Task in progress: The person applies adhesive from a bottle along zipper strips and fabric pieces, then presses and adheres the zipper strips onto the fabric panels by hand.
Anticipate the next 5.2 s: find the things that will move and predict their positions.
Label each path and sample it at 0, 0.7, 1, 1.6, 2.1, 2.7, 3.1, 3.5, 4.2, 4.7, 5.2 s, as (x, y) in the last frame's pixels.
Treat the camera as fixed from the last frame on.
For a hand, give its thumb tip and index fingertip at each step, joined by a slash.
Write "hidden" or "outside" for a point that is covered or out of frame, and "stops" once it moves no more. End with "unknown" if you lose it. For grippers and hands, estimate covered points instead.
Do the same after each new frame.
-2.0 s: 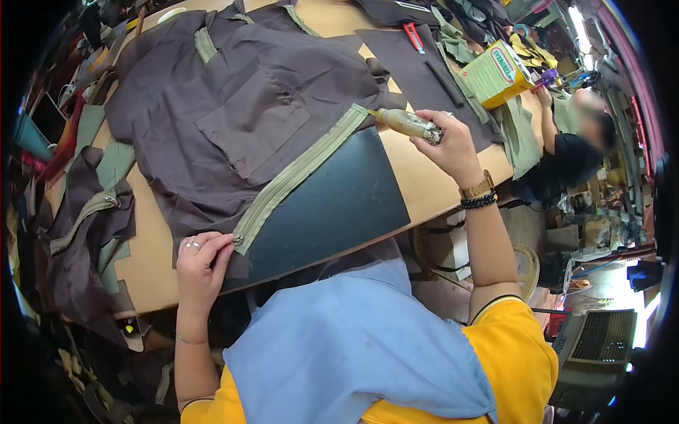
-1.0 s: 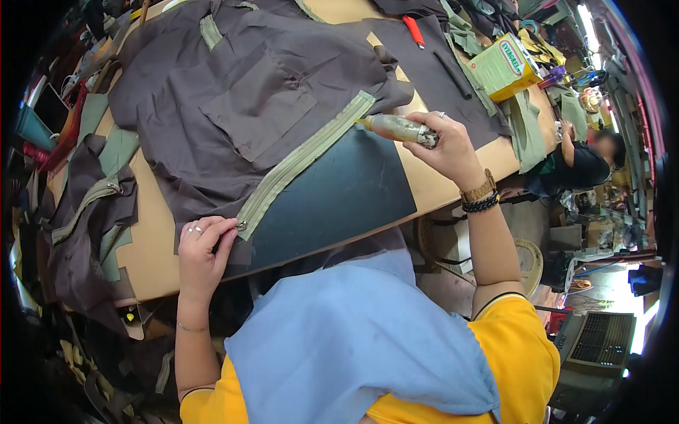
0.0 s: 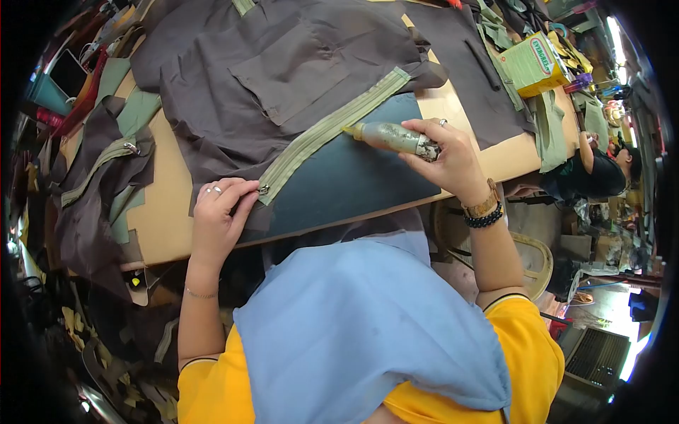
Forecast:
glue squeeze bottle: (395, 139) (360, 164) (345, 175) (321, 199) (367, 152) (443, 84) (439, 82) (432, 89) (399, 113) (373, 130) (349, 145)
left hand: (252, 196)/(252, 185) (253, 196)/(253, 185) (254, 196)/(252, 185) (254, 196)/(252, 185) (256, 204)/(256, 188) (256, 212)/(254, 198) (259, 214)/(256, 200) (259, 213)/(257, 201) (258, 208)/(256, 197) (257, 209)/(254, 195) (252, 208)/(250, 191)
right hand: (407, 156)/(407, 125) (376, 179)/(373, 148) (364, 187)/(358, 156) (345, 209)/(331, 177) (379, 177)/(383, 133) (444, 96)/(454, 79) (440, 93)/(449, 74) (433, 99)/(441, 79) (407, 128)/(414, 104) (384, 142)/(389, 114) (364, 157)/(367, 127)

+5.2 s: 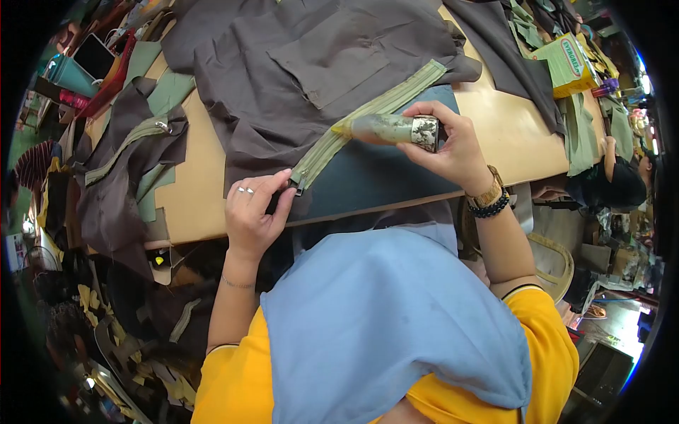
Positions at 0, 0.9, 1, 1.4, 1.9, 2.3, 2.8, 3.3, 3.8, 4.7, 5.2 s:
glue squeeze bottle: (390, 130) (342, 170) (339, 176) (418, 157) (511, 129) (511, 129) (515, 131) (505, 137) stops
dark fabric panel with pocket and green zipper: (321, 66) (323, 68) (323, 68) (323, 68) (357, 53) outside (108, 195) (82, 135) (96, 162) (109, 166) (109, 166)
dark fabric panel with green zipper: (509, 58) (509, 58) (509, 58) (509, 58) (509, 58) (509, 58) (509, 58) (509, 58) (527, 37) (401, 99) (395, 95)
left hand: (289, 189)/(287, 172) (266, 181)/(270, 159) (262, 180)/(266, 157) (257, 141)/(208, 129) (293, 68)/(279, 70) unknown
right hand: (404, 145)/(408, 115) (368, 180)/(366, 148) (364, 183)/(361, 151) (416, 172)/(416, 136) (507, 141)/(511, 131) (507, 141)/(511, 129) (499, 141)/(507, 135) (496, 125)/(503, 122) (531, 52)/(529, 45) (403, 187)/(410, 153) (479, 122)/(475, 100)

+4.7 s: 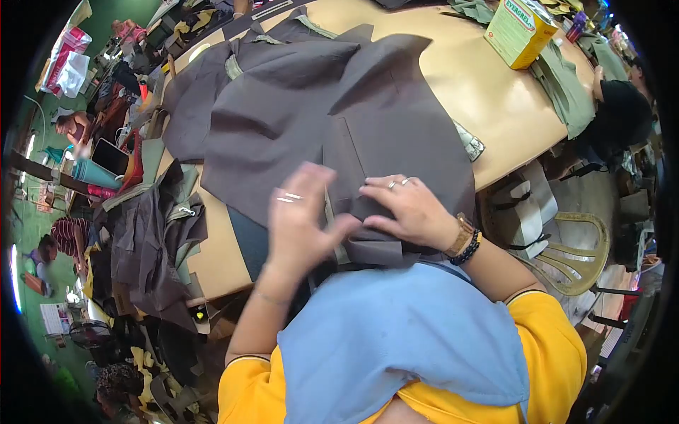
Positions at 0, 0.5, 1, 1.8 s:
dark fabric panel with green zipper: (345, 143) (335, 144) (280, 169) (318, 149)
left hand: (343, 216)/(314, 171) (357, 248)/(355, 231) (237, 259)/(220, 250) (300, 237)/(290, 213)
right hand: (371, 219)/(371, 186) (414, 137)/(407, 117) (329, 151)/(315, 125) (318, 203)/(321, 186)

